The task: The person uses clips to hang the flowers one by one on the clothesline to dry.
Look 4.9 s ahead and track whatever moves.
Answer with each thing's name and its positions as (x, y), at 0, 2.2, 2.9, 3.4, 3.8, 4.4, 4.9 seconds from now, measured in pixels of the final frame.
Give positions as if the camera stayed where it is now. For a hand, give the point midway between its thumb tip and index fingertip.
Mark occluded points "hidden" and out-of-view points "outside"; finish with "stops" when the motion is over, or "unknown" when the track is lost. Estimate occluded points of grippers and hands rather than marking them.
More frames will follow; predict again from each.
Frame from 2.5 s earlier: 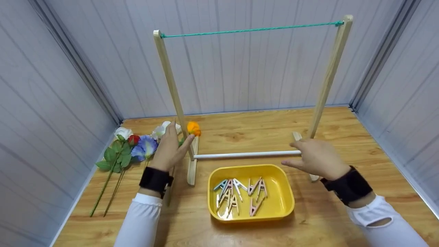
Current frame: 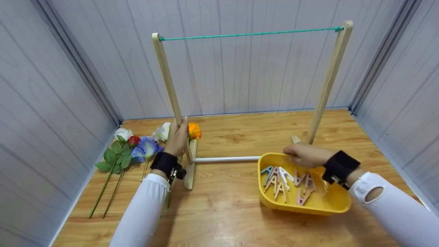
yellow plastic tray of clips: (303, 184) hidden hidden (345, 167) stops
left hand: (184, 121) (183, 123) (183, 123) (182, 122) (183, 123) (184, 125) (185, 138)

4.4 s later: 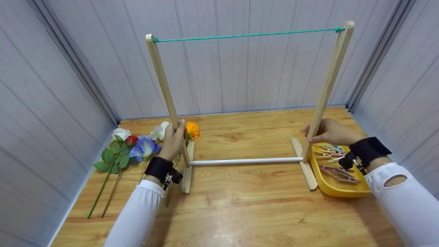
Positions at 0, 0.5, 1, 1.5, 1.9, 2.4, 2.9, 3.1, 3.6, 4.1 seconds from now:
beige clothespin: hidden hidden hidden hidden hidden (330, 131) (317, 145) (304, 149) (270, 158) (261, 163)
left hand: (182, 125) (184, 138) (188, 161) (202, 161) (207, 161) (211, 156) (223, 152) (234, 156) (258, 162) (256, 167)
right hand: (304, 137) (319, 143) (312, 153) (307, 153) (320, 145) (325, 134) (319, 144) (306, 149) (274, 157) (261, 161)

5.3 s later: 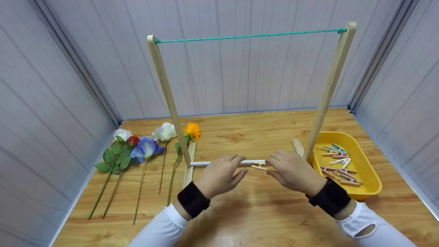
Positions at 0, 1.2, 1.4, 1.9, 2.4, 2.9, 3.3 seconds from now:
orange rose with stem: (181, 150) (181, 150) (181, 150) (181, 150) (181, 149) (170, 138) (166, 137)
left hand: (245, 164) (170, 155) (172, 157) (174, 165) (171, 158) (168, 136) (157, 128)
right hand: (265, 167) (271, 170) stops

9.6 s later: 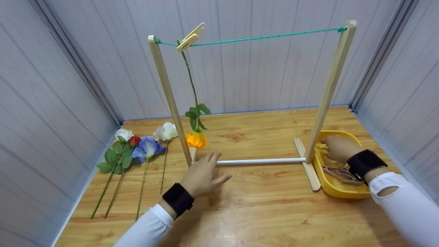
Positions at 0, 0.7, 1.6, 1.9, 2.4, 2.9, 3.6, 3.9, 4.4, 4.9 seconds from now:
beige clothespin: hidden hidden (332, 135) (317, 147) (274, 156) (260, 160) (255, 172) (256, 180) (253, 182) (259, 181)
left hand: (224, 163) (228, 170) (230, 164) (233, 158) (254, 159) (256, 165) (249, 173) (248, 181) (236, 181) (185, 160)
right hand: (322, 150) (314, 149) (327, 135) (315, 142) (280, 153) (263, 159) (257, 171) (256, 179) (259, 185) (266, 185)

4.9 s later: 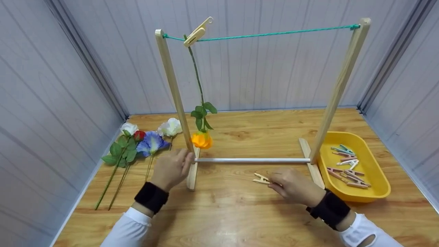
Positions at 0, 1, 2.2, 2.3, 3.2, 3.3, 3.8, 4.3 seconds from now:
white flower with bare stem: (171, 138) (171, 138) (175, 138) (175, 138) (176, 153) (177, 152) (186, 166) (203, 164)
beige clothespin: (263, 180) (263, 188) (264, 188) (264, 187) (265, 176) (266, 174) (268, 158) (267, 134)
left hand: (188, 156) (167, 160) (176, 156) (177, 153) (170, 130) (172, 129) (188, 128) (201, 125)
right hand: (269, 184) (267, 191) (268, 191) (268, 191) (270, 181) (271, 179) (274, 164) (274, 140)

